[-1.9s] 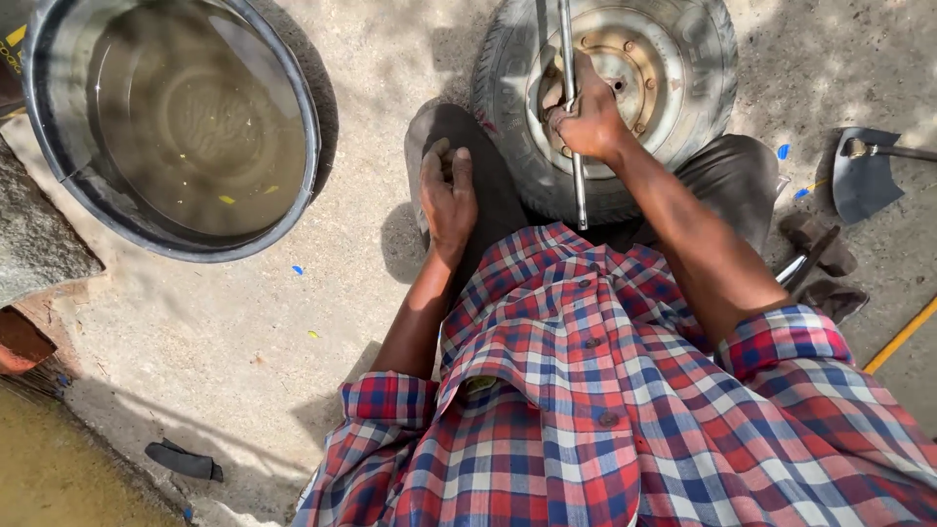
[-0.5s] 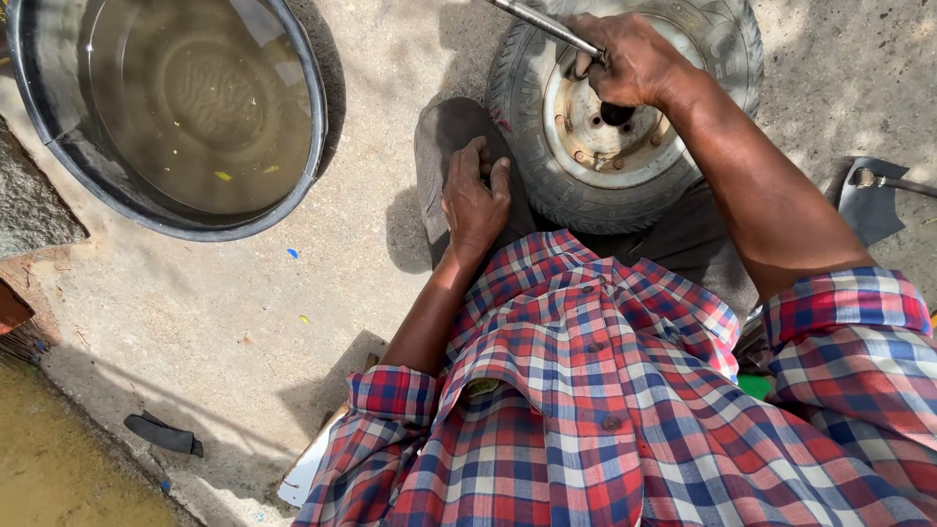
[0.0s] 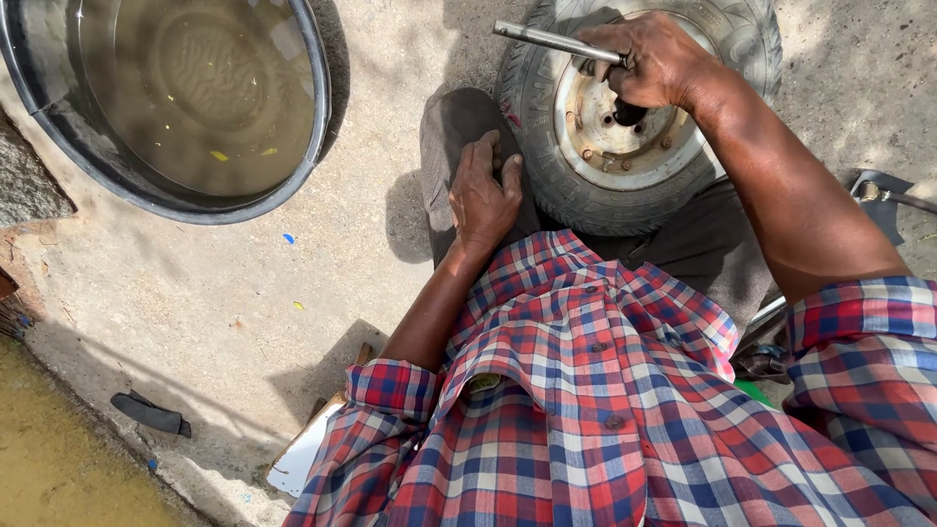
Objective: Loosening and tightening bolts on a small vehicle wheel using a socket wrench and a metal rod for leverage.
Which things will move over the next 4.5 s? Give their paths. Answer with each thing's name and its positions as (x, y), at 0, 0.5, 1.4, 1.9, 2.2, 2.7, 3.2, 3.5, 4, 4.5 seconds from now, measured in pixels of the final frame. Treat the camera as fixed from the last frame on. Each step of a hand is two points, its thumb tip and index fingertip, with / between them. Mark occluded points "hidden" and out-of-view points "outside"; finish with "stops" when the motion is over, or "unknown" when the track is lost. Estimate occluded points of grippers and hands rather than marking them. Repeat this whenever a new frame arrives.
metal socket wrench with sliding rod handle: (615, 59) (607, 54) outside (621, 37) (632, 30) (612, 42) (611, 45) (678, 23) (658, 25) (649, 45)
left hand: (515, 159)/(494, 134) (489, 15)/(468, 11) outside outside outside outside (514, 22)/(511, 54) (583, 5)/(579, 20) (553, 12)/(555, 27) outside
right hand: (622, 69)/(581, 33) (599, 57)/(574, 27) (683, 40)/(713, 71) (650, 85)/(651, 92) (662, 70)/(683, 91) (632, 71)/(638, 49) (608, 61)/(615, 57) (675, 36)/(675, 18) (656, 44)/(658, 25) (690, 56)/(724, 66)

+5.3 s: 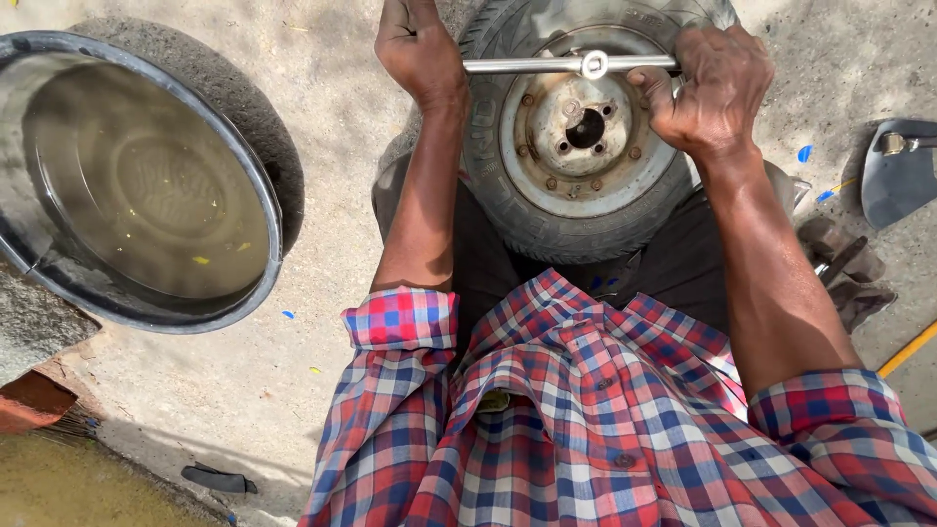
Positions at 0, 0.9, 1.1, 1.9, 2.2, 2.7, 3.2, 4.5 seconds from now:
metal socket wrench with sliding rod handle: (591, 64) (621, 94) (642, 87) (637, 98) (627, 78) (638, 77) (648, 33) (645, 72)
left hand: outside/(435, 5) (528, 142)/(523, 133) (544, 126)/(538, 111) (584, 164)/(579, 157) (564, 112)/(564, 112) (509, 94)/(523, 123) unknown
right hand: (636, 73)/(683, 73) (621, 97)/(616, 70) (632, 87)/(649, 83) (659, 93)/(649, 83) (649, 83)/(645, 63) (666, 71)/(713, 32) (675, 59)/(715, 65) (644, 90)/(642, 67)

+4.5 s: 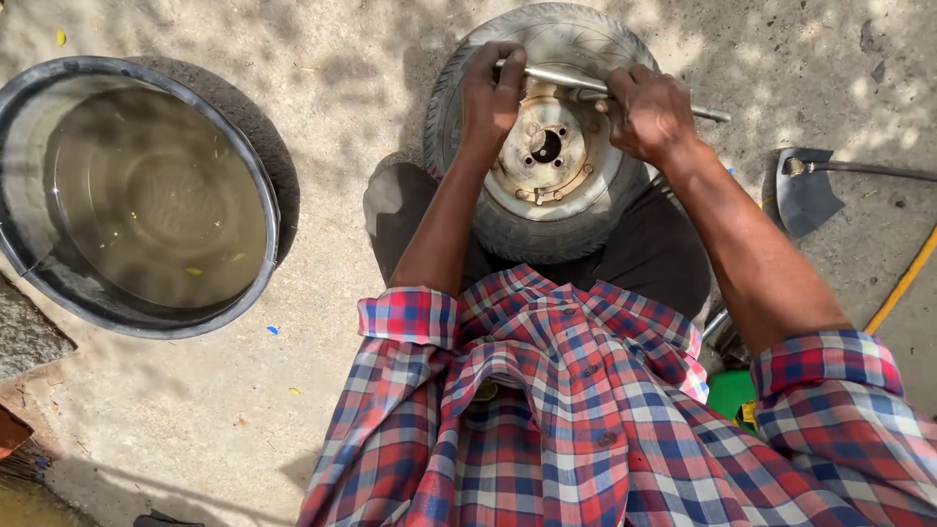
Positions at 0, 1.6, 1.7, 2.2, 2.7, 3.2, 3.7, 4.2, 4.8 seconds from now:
metal socket wrench with sliding rod handle: (603, 88) (649, 85) (652, 58) (632, 109) (628, 91) (623, 141) (608, 148) (619, 125) (630, 131)
left hand: (518, 56)/(522, 57) (565, 1)/(551, 17) outside/(556, 10) (564, 106)/(547, 104) (561, 84)/(557, 79) (555, 154)/(546, 149) (547, 45)/(528, 24) outside/(577, 4) outside/(635, 26)
right hand: (604, 105)/(601, 87) (687, 112)/(706, 138) (671, 120)/(692, 145) (626, 117)/(629, 85) (649, 106)/(639, 103) (622, 150)/(627, 134) (619, 189)/(638, 159) (621, 178)/(628, 186) (611, 169)/(608, 183)

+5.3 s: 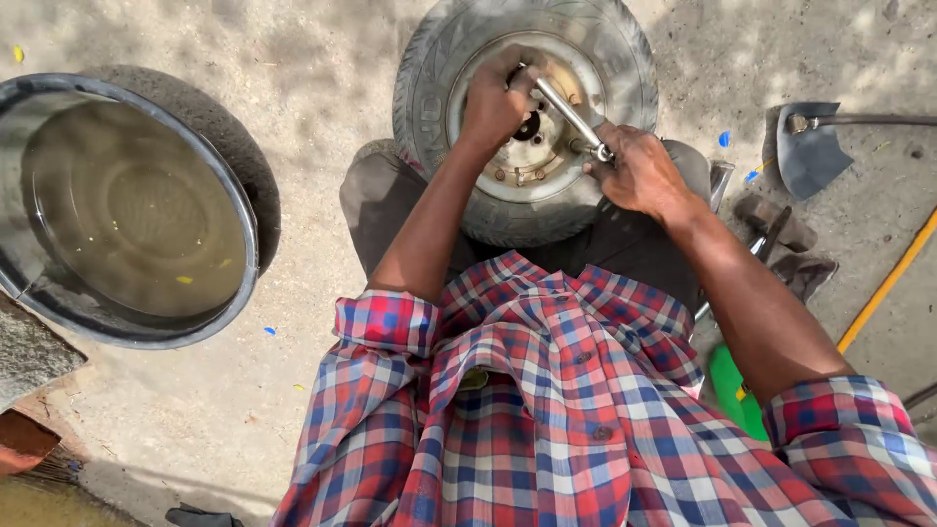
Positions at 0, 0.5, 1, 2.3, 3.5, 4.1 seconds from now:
metal socket wrench with sliding rod handle: (593, 141) (578, 133) (590, 118) (552, 173) (535, 164) (523, 163)
left hand: (537, 64)/(544, 57) (512, 70)/(510, 71) (509, 83)/(502, 80) (484, 228)/(481, 228) (422, 99)/(435, 116) (421, 111)/(425, 124)
right hand: (584, 161)/(591, 127) (581, 150)/(588, 127) (606, 145)/(594, 120) (563, 184)/(536, 174) (559, 166)/(598, 159) (551, 173)/(583, 160)

